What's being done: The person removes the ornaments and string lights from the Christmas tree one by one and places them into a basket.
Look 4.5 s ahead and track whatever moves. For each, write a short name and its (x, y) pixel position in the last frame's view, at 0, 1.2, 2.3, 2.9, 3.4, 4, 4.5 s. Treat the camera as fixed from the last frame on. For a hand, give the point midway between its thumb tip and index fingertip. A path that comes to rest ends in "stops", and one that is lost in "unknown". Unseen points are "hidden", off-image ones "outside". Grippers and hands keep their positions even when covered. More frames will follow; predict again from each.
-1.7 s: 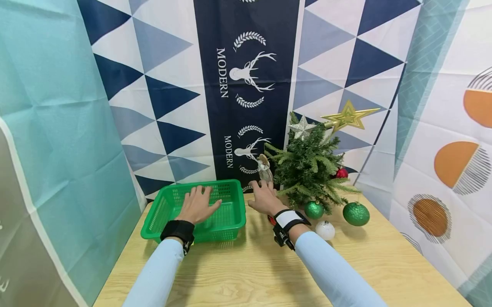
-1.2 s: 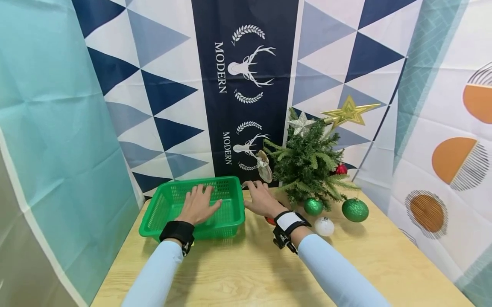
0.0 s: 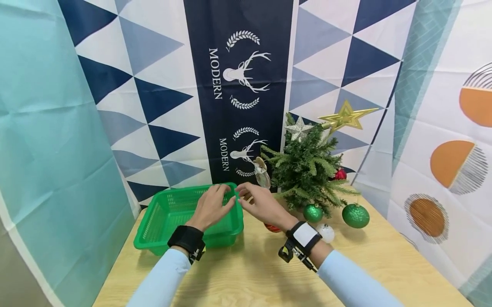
flat snowman ornament: (261, 173) (261, 173) (265, 187) (259, 177) (245, 184) (217, 196) (210, 207)
left hand: (241, 194) (252, 186) (273, 172) (264, 159) (249, 164) (221, 179) (213, 190)
right hand: (246, 194) (279, 152) (280, 163) (279, 163) (276, 163) (240, 236) (241, 234)

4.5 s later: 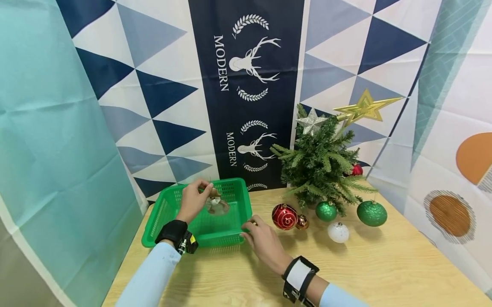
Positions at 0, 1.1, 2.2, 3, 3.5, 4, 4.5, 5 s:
flat snowman ornament: (217, 204) (206, 212) (195, 216) (190, 222) (189, 223) (186, 226) (184, 228) (183, 228)
left hand: (220, 186) (206, 195) (196, 199) (192, 202) (190, 205) (187, 210) (185, 214) (180, 216)

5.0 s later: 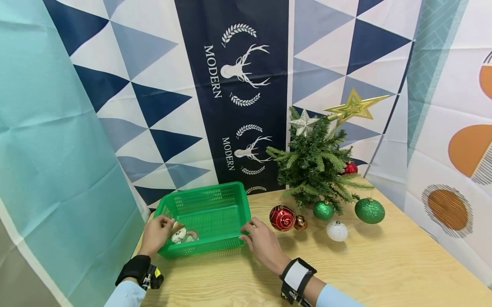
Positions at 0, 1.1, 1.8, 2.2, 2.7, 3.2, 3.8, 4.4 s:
red bauble with gold swirls: (282, 217) (282, 217) (282, 217) (282, 217) (282, 217) (279, 217) (279, 213) (283, 207)
left hand: (180, 221) (173, 231) (155, 238) stops
right hand: (248, 236) (248, 235) (249, 234) (256, 231) (290, 204) (288, 200) (289, 193) (290, 185)

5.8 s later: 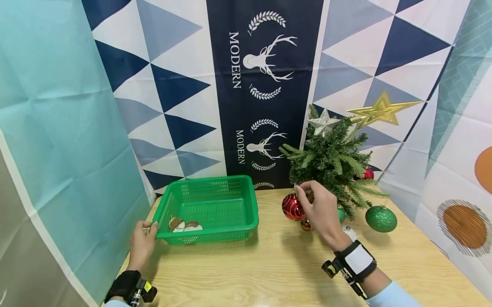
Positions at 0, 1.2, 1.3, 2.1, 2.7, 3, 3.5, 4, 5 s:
red bauble with gold swirls: (294, 206) (295, 210) (297, 213) (288, 229) (280, 230) (271, 219) (263, 223) (259, 217) (251, 212)
right hand: (306, 190) (311, 190) (309, 192) (294, 200) (285, 206) (278, 203) (268, 200) (263, 197) (256, 192)

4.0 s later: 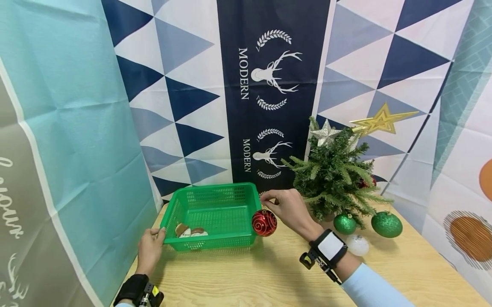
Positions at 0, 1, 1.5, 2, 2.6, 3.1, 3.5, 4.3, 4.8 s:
red bauble with gold swirls: (264, 223) (257, 218) (253, 218) (253, 218) (247, 215) (245, 215) (242, 217) (236, 219) (232, 222)
right hand: (269, 202) (262, 198) (258, 198) (257, 197) (253, 194) (249, 194) (246, 196) (240, 200) (236, 204)

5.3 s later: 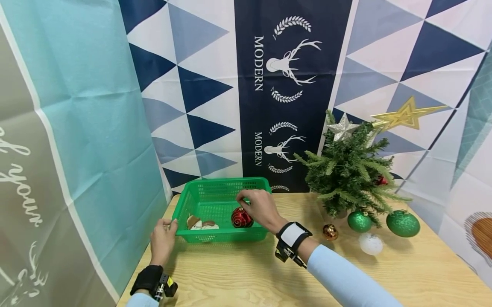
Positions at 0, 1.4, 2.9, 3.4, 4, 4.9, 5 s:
red bauble with gold swirls: (242, 218) (232, 222) (219, 224) (219, 224) (223, 223) stops
right hand: (245, 201) (235, 209) (226, 219) (226, 221) (241, 220) (339, 223) (339, 224)

